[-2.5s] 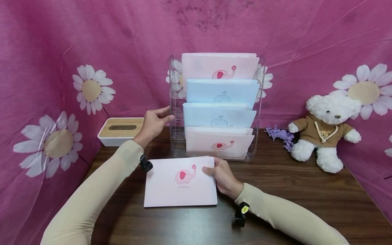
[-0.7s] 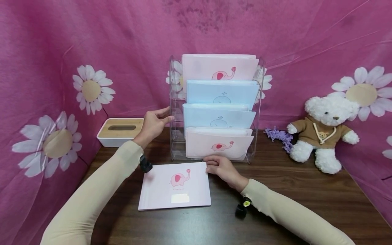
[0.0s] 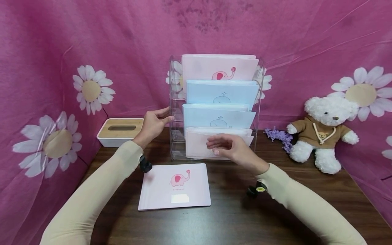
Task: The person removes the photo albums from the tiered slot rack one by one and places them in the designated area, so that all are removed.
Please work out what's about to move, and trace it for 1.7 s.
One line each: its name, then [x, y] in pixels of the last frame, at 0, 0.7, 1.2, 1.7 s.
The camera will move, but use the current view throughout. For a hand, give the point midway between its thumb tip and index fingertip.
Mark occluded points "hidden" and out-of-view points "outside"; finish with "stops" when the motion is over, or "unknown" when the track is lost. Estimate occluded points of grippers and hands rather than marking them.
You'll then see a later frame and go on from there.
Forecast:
right hand: [215, 146] [242, 89] [257, 47] unknown

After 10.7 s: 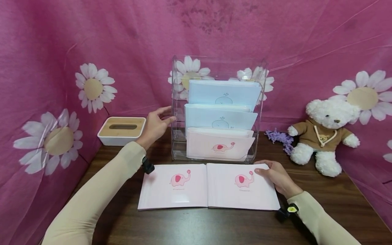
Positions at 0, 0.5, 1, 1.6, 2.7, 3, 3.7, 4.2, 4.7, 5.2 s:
right hand: [259, 169] [262, 164] [269, 155] [280, 128] [280, 94] [273, 87] [263, 80] [257, 82] [246, 87] [244, 86]

